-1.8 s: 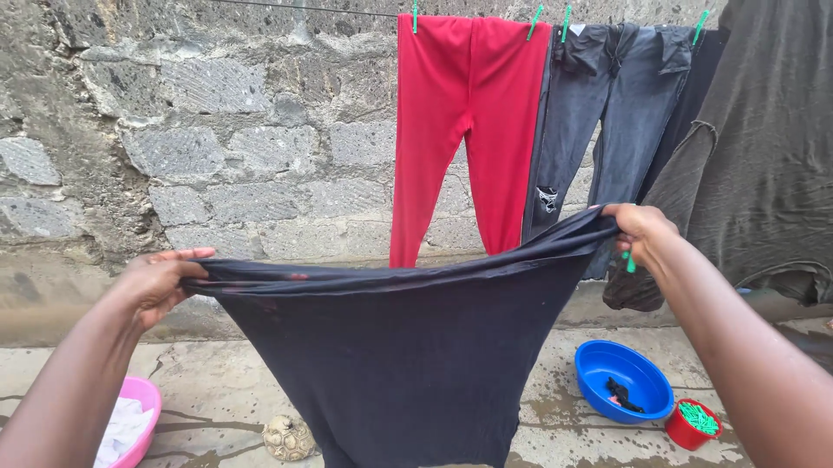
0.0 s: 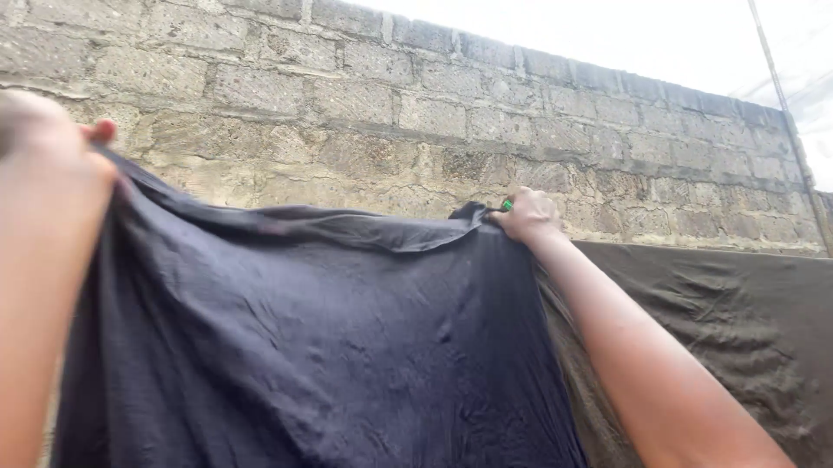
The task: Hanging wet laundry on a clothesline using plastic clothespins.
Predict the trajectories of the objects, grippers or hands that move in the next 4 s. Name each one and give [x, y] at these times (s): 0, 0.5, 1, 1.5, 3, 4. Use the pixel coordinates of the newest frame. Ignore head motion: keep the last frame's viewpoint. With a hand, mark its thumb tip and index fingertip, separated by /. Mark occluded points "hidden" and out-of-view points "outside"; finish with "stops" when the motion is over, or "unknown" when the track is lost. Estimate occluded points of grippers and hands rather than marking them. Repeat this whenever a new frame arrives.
navy blue T-shirt: [319, 344] [478, 377] [492, 394] [508, 413] [371, 362] [412, 401]
green clothespin: hidden [518, 233] [560, 243] [527, 284] [431, 249] [431, 249]
green clothespin: hidden [564, 269] [606, 282] hidden hidden [202, 246]
left hand: [123, 9]/[107, 40] [524, 258]/[513, 245] [530, 274]/[523, 265] [549, 311]/[499, 251] [115, 179]/[106, 176] [123, 220]/[115, 206]
right hand: [489, 209]/[505, 203] [507, 248]/[525, 256] [565, 221]/[567, 242] [509, 257]/[523, 265] [354, 217]/[390, 208] [179, 171]/[173, 188]

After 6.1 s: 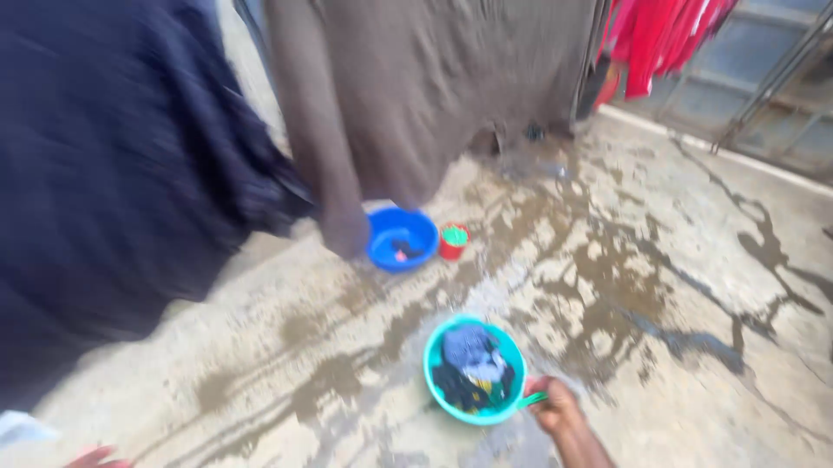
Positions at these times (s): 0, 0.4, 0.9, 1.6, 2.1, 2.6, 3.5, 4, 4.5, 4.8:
black T-shirt: hidden hidden [501, 372] [501, 372] [501, 372] [476, 354] [505, 317] [525, 291] [504, 279] [502, 283]
green clothespin: [531, 399] [599, 410] [543, 383] [502, 392] [476, 398] hidden hidden hidden hidden hidden
blue checked garment: [469, 348] [469, 348] [469, 348] [459, 348] [448, 365] [445, 374] [451, 365] stops
pale lavender cloth: [487, 371] [487, 371] [487, 371] [488, 374] [473, 383] [478, 393] [478, 393] [478, 393] hidden hidden
right hand: [534, 377]/[530, 373] [592, 381]/[586, 382] [537, 382]/[530, 383] [485, 394]/[482, 370] [470, 400]/[473, 387] [493, 356]/[498, 362] unknown

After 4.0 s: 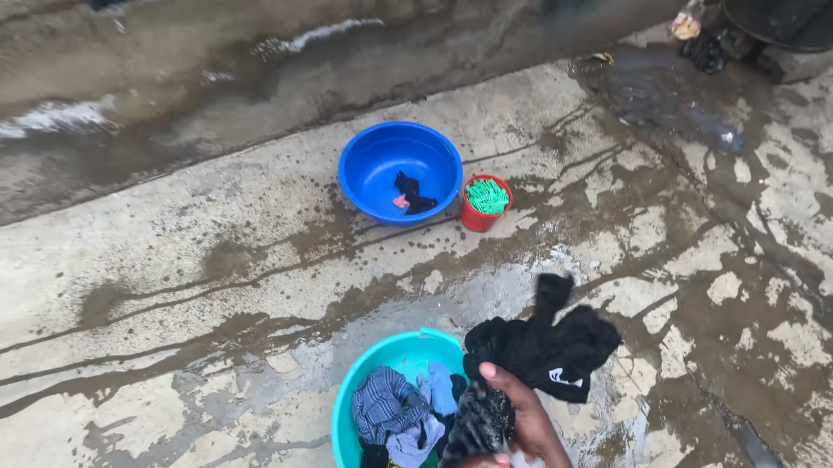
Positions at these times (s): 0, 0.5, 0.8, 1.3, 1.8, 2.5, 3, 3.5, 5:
black T-shirt: [521, 371] [465, 346] [433, 372] [324, 374] hidden hidden hidden hidden hidden
right hand: [484, 370]/[474, 389] [450, 359]/[498, 316] [441, 453]/[468, 376] [358, 362]/[391, 354] unknown

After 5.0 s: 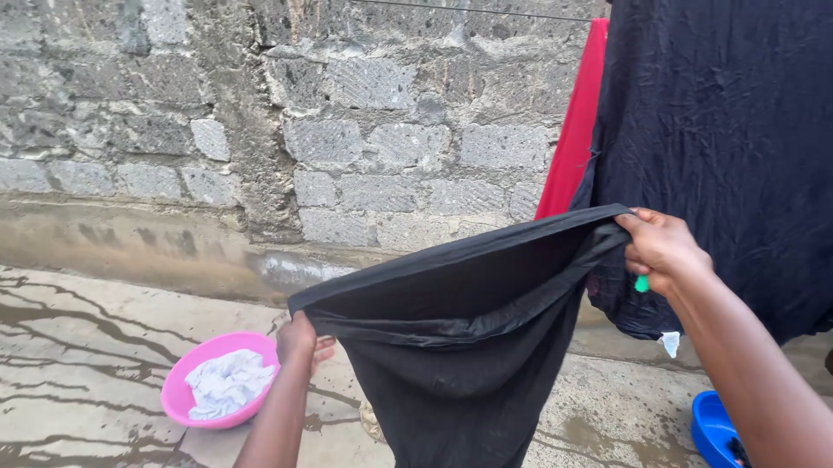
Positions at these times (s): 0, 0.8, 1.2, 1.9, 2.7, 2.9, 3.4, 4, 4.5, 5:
black T-shirt: [456, 351] [393, 345] [378, 328] [380, 348] [372, 201] [376, 106] [462, 18] [556, 55] [555, 67] [558, 60]
green clothespin: [642, 282] [648, 296] [643, 311] [648, 276] [655, 216] [655, 92] hidden hidden hidden hidden
left hand: [303, 309]/[309, 314] [292, 220]/[282, 226] [245, 214]/[270, 199] [260, 273]/[264, 275] [185, 74]/[207, 78] outside outside outside outside outside
right hand: [621, 215]/[617, 219] [615, 257]/[606, 246] [636, 252]/[636, 249] [570, 311]/[570, 311] [608, 167]/[602, 165] outside outside outside outside outside

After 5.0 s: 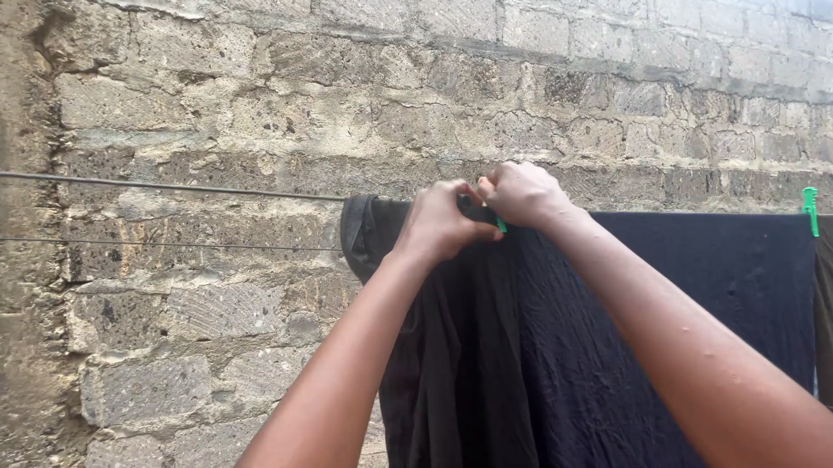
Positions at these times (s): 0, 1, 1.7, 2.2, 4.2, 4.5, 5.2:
black T-shirt: [449, 338] [194, 282] [183, 344] [177, 344] [210, 319] [210, 319] hidden
green clothespin: [498, 218] [434, 171] [434, 171] [434, 171] [434, 171] hidden hidden
green clothespin: hidden hidden [255, 120] [232, 132] hidden hidden hidden
left hand: [491, 231]/[461, 206] [22, 67]/[34, 74] [114, 172]/[109, 153] [97, 177]/[113, 163] unknown
right hand: [479, 185]/[495, 199] [264, 82]/[333, 62] [247, 95]/[251, 147] [236, 95]/[238, 120] [156, 320]/[164, 258] outside unknown

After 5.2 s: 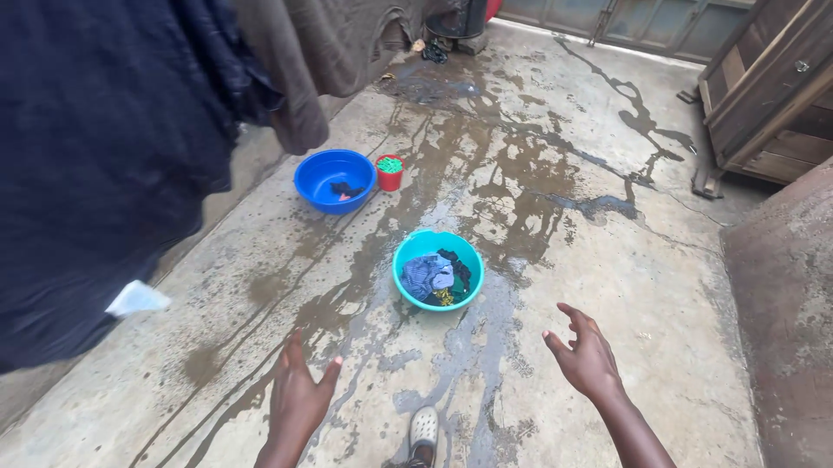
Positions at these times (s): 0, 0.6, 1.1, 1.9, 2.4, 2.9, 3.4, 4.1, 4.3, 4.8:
blue plastic basin with socks: [335, 179] [335, 179] [335, 179] [335, 179] [335, 179] [335, 179] [340, 179] [365, 167] [369, 176] [465, 303]
red cup of green clothespins: [389, 172] [389, 172] [389, 172] [389, 172] [389, 172] [389, 172] [396, 176] [419, 155] [419, 154] [429, 243]
left hand: [340, 360]/[292, 329] [479, 221]/[451, 201] [482, 209]/[453, 208] [478, 147]/[456, 158] [471, 191]/[466, 205] [410, 209]/[414, 214] [364, 203]/[366, 208] [393, 196]/[392, 198] [401, 197]/[398, 200] [486, 297]/[482, 304]
right hand: [544, 333]/[561, 302] [561, 211]/[565, 196] [552, 175]/[551, 168] [490, 132]/[483, 129] [466, 165]/[462, 167] [409, 176]/[408, 180] [400, 188]/[398, 188] [431, 166]/[427, 167] [431, 163]/[424, 165] [447, 241]/[438, 247]

